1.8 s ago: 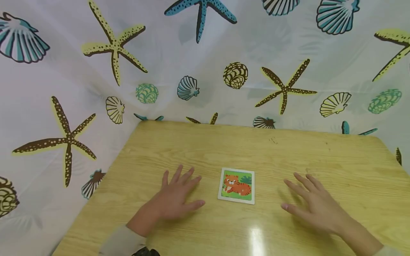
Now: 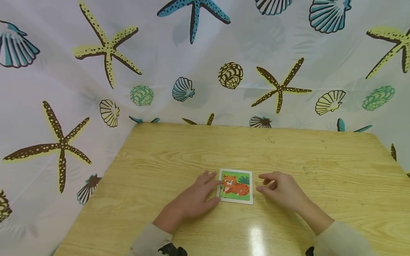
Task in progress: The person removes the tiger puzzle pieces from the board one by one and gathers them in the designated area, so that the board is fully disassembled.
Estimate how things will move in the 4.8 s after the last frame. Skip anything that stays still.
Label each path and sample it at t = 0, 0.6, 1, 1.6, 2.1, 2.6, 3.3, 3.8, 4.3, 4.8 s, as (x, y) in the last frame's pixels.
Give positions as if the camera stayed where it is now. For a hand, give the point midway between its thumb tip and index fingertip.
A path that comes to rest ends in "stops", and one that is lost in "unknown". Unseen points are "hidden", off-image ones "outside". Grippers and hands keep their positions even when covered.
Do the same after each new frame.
green corner puzzle piece with teal leaf: (245, 178) (245, 178) (245, 178) (245, 178) (245, 178) (244, 178) (245, 177) (247, 176) (250, 175) (257, 174)
left hand: (209, 183) (216, 180) (221, 181) (221, 178) (224, 181) stops
right hand: (241, 177) (235, 175) (232, 174) (231, 176) (231, 177) (231, 176) (233, 171) (233, 171) (237, 169) (243, 168)

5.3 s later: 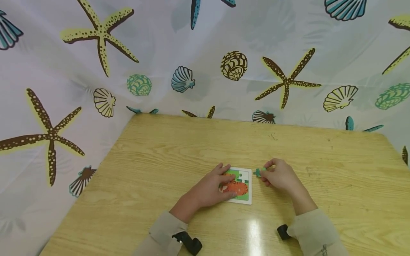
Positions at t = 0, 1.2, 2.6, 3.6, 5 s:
right hand: (245, 166) (245, 166) (233, 178) (232, 179) (234, 174)

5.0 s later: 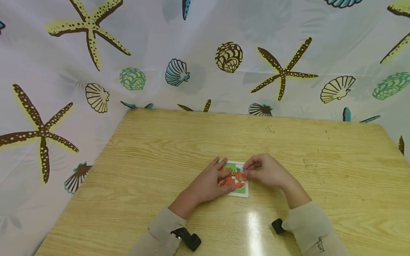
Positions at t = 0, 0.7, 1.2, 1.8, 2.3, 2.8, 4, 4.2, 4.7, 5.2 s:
orange tiger-back edge puzzle piece: (240, 175) (245, 171) (249, 170) (255, 170) (261, 168) (265, 166) (272, 168) stops
right hand: (230, 168) (234, 165) (237, 163) (243, 161) (249, 159) (252, 159) (257, 160) (257, 160) stops

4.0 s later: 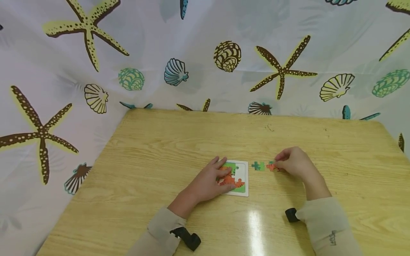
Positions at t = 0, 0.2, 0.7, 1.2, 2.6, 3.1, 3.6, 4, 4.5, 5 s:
right hand: (256, 159) (257, 159) (257, 159) (257, 156) (246, 162) (239, 168) (235, 172) (233, 175) (231, 177) (231, 178)

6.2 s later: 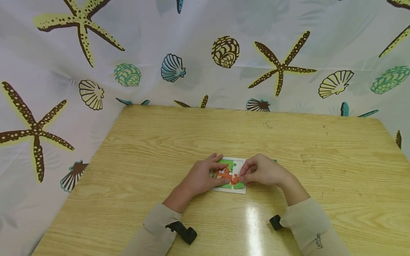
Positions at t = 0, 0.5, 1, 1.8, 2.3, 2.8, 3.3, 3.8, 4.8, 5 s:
orange and green corner puzzle piece: (238, 182) (241, 182) (243, 180) (247, 178) (251, 175) (254, 172) (258, 171) (260, 169) (270, 165) (270, 165)
right hand: (227, 174) (229, 173) (230, 171) (233, 169) (237, 166) (240, 163) (243, 160) (245, 158) (254, 155) (254, 155)

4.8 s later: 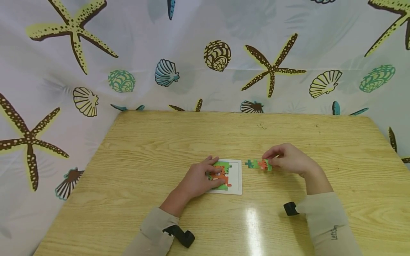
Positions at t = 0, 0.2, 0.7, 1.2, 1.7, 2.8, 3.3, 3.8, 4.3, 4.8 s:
orange and green corner puzzle piece: (265, 166) (266, 165) (270, 164) (273, 164) (277, 163) (283, 164) stops
right hand: (249, 156) (250, 156) (252, 155) (255, 154) (258, 154) (263, 156) (263, 157) (263, 157) (263, 157) (255, 153)

